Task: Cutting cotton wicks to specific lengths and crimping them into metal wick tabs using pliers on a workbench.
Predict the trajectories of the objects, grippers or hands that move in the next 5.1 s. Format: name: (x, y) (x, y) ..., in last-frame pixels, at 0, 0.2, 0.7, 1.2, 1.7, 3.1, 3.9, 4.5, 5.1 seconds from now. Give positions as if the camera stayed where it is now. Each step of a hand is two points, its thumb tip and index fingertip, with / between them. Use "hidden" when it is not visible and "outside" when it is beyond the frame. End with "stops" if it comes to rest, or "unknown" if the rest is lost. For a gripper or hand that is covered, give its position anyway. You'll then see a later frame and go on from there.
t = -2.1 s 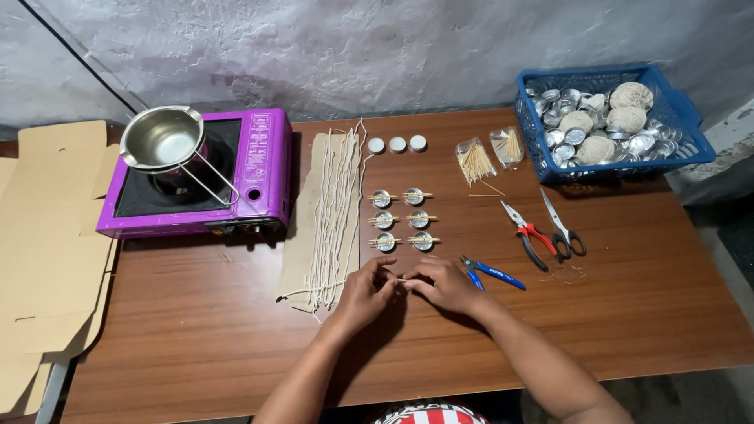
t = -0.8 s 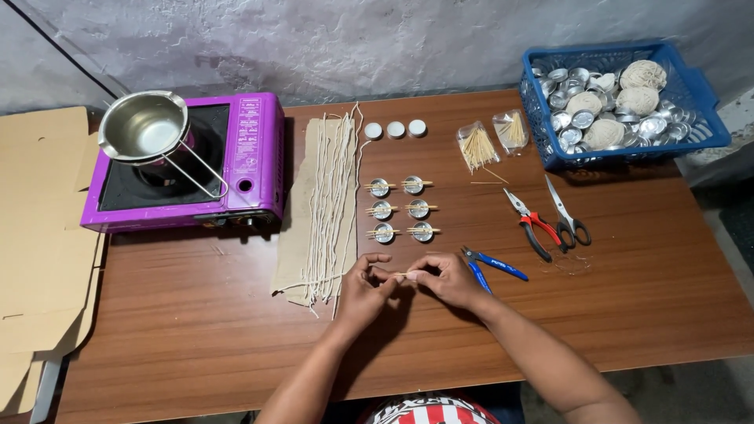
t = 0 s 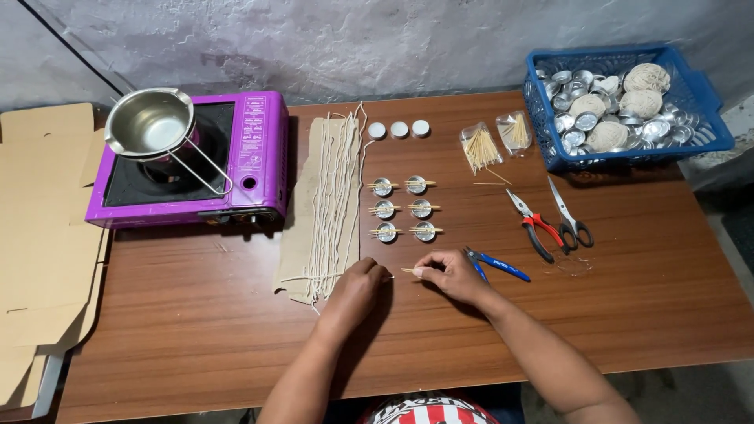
pair of wooden toothpicks: (411, 271) (413, 271) (412, 273) (412, 276) (416, 279) (413, 288) stops
short cotton wick piece: (390, 277) (392, 275) (401, 270) (406, 272) (409, 276) (407, 287) stops
left hand: (385, 277)/(383, 279) (386, 275)/(383, 273) (396, 270)/(400, 264) (401, 274)/(405, 270) (403, 282)/(411, 278) (406, 287)/(383, 279) (408, 290)/(386, 283) stops
right hand: (417, 274)/(414, 272) (418, 274)/(415, 272) (417, 275)/(416, 274) (419, 279)/(419, 278) (419, 282)/(420, 281) (423, 298)/(421, 294) stops

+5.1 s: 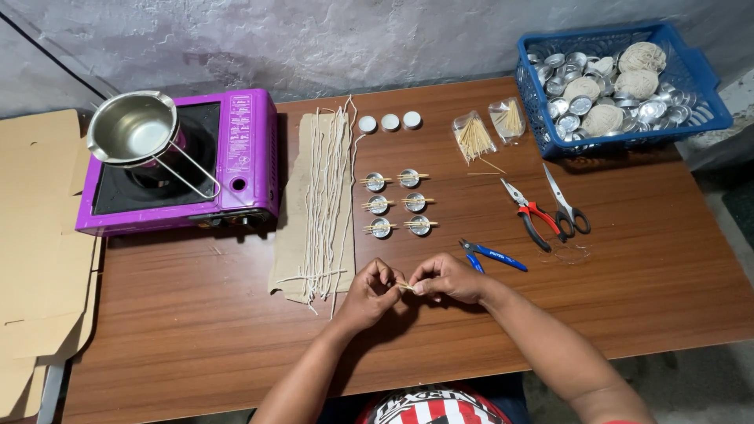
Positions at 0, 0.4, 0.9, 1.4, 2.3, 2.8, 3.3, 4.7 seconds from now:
pair of wooden toothpicks: (406, 287) (404, 272) (406, 269) stops
short cotton wick piece: (402, 286) (406, 275) (400, 270) stops
left hand: (402, 288)/(384, 281) (399, 275)/(396, 266) (391, 266)/(390, 263) (391, 267)/(390, 268) (399, 275)/(399, 269) (396, 279)/(397, 260) stops
right hand: (414, 293)/(412, 290) (415, 282)/(411, 275) (415, 278)/(412, 271) (416, 270)/(414, 266) stops

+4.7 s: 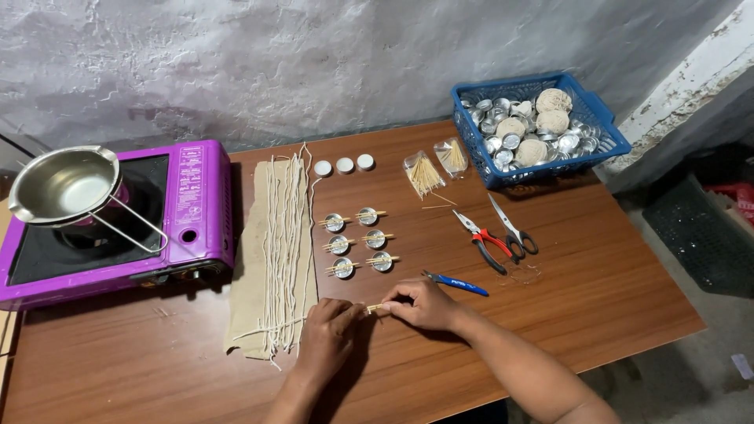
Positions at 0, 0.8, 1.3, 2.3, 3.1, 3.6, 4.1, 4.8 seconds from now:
pair of wooden toothpicks: (373, 307) (368, 300) (368, 300) (363, 298) (358, 294) stops
short cotton wick piece: (369, 309) (362, 303) (362, 303) (356, 302) (350, 298) stops
aluminium tealight cup: hidden hidden hidden (461, 192) (420, 233) (405, 212) stops
left hand: (359, 320)/(362, 302) (353, 315)/(354, 298) (351, 316)/(353, 296) (352, 313)/(349, 296) (339, 310)/(343, 299) stops
right hand: (383, 308)/(382, 307) (489, 145)/(489, 138) (498, 150)/(492, 155) (455, 212)/(459, 181) (422, 249)/(416, 219) (401, 226)/(403, 201) (405, 225)/(400, 201) (409, 226)/(406, 202)

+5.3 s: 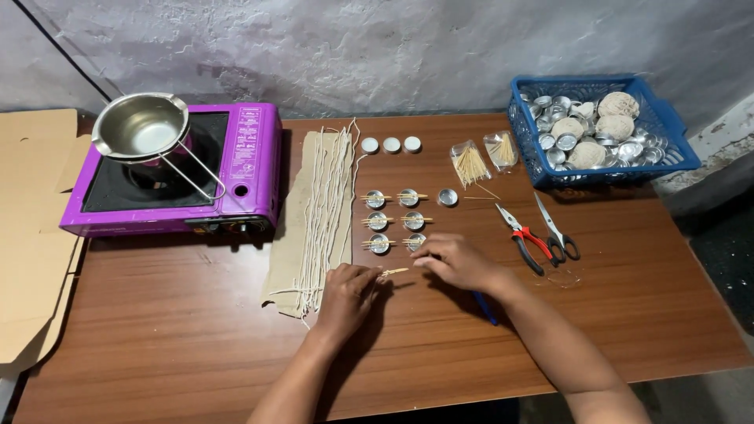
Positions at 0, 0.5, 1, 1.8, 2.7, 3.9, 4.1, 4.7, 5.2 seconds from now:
pair of wooden toothpicks: (394, 272) (402, 268) (452, 197) stops
short cotton wick piece: (388, 273) (395, 270) (447, 197) (448, 198) hidden hidden hidden hidden hidden
black-handled scissors: (556, 233) (556, 233) (556, 233) (556, 233) (559, 233) (488, 243) (415, 297) (394, 319) (394, 320)
waxed cotton wick strand: (297, 291) (297, 291) (297, 291) (320, 289) (334, 285) (356, 277) (360, 277) (373, 289) (374, 291)
left hand: (380, 284)/(381, 273) (385, 289)/(384, 268) (344, 261)/(340, 256) (298, 263)/(303, 260) (327, 286)/(328, 289) (356, 285)/(355, 277) (357, 286)/(349, 289) (357, 306)/(361, 298) (365, 300)/(365, 301)
right hand: (415, 264)/(414, 260) (415, 267)/(413, 264) (466, 199)/(463, 196) (463, 200)/(460, 190) (563, 243)/(566, 228) (480, 261)/(481, 233) (421, 312)/(409, 303) (394, 333)/(392, 331) (392, 336)/(390, 332)

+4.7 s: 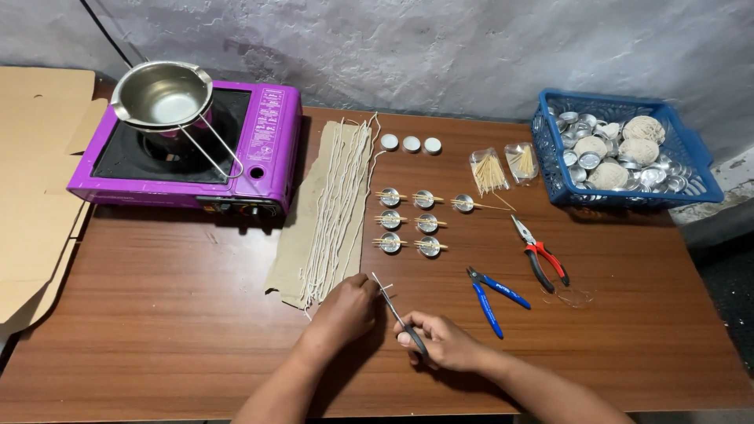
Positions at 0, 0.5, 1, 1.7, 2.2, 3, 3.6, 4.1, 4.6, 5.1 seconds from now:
black-handled scissors: (402, 323) (402, 324) (404, 326) (406, 327) (408, 329) (439, 304) (574, 241) (577, 240) (572, 235) (584, 244)
waxed cotton wick strand: (381, 290) (382, 292) (383, 294) (384, 297) (385, 300) hidden hidden (319, 286) stops
left hand: (362, 305)/(368, 297) (372, 300)/(371, 301) (376, 301)/(372, 306) (379, 303)/(372, 311) (377, 306)/(370, 315) (368, 288)/(371, 284) (354, 286)/(369, 272) (387, 287)/(400, 267) (383, 299)/(395, 285) (373, 289)/(389, 277)
right hand: (400, 338)/(398, 335) (398, 340)/(396, 336) (396, 344)/(396, 338) (395, 343)/(403, 345) (396, 345)/(404, 348) (439, 339)/(423, 304) (586, 258)/(579, 240) (585, 259)/(581, 235) (569, 249)/(562, 230) (513, 220)/(502, 192)

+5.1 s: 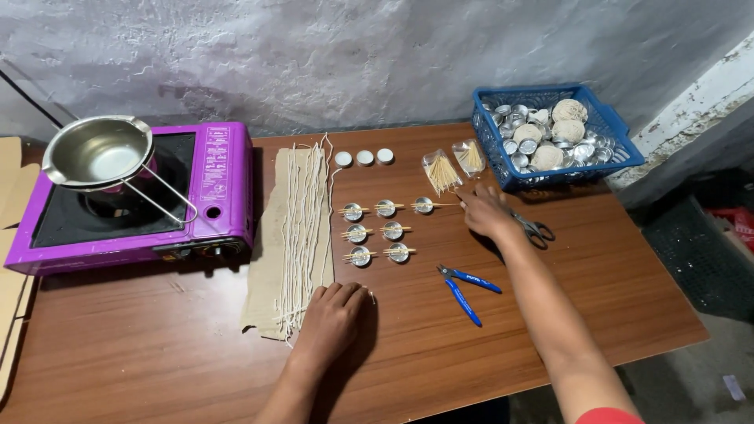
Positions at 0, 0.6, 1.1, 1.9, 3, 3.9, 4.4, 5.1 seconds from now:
short cotton wick piece: (372, 297) (372, 297) (372, 297) (372, 297) (372, 290) (381, 283) (383, 281) (377, 279)
single wooden toothpick: hidden hidden hidden hidden (466, 189) (389, 304) (393, 309) (386, 304)
left hand: (350, 305)/(364, 289) (352, 305)/(365, 291) (351, 308)/(366, 291) (350, 308)/(365, 291) (358, 303)/(368, 284) (385, 303)/(386, 296) (385, 301)/(379, 288) (379, 296)/(375, 291)
right hand: (471, 213)/(456, 188) (469, 208)/(451, 177) (475, 207)/(448, 180) (487, 205)/(456, 185) (476, 199)/(481, 209) (396, 311)/(395, 311) (400, 318)/(396, 313) (394, 309)/(387, 308)

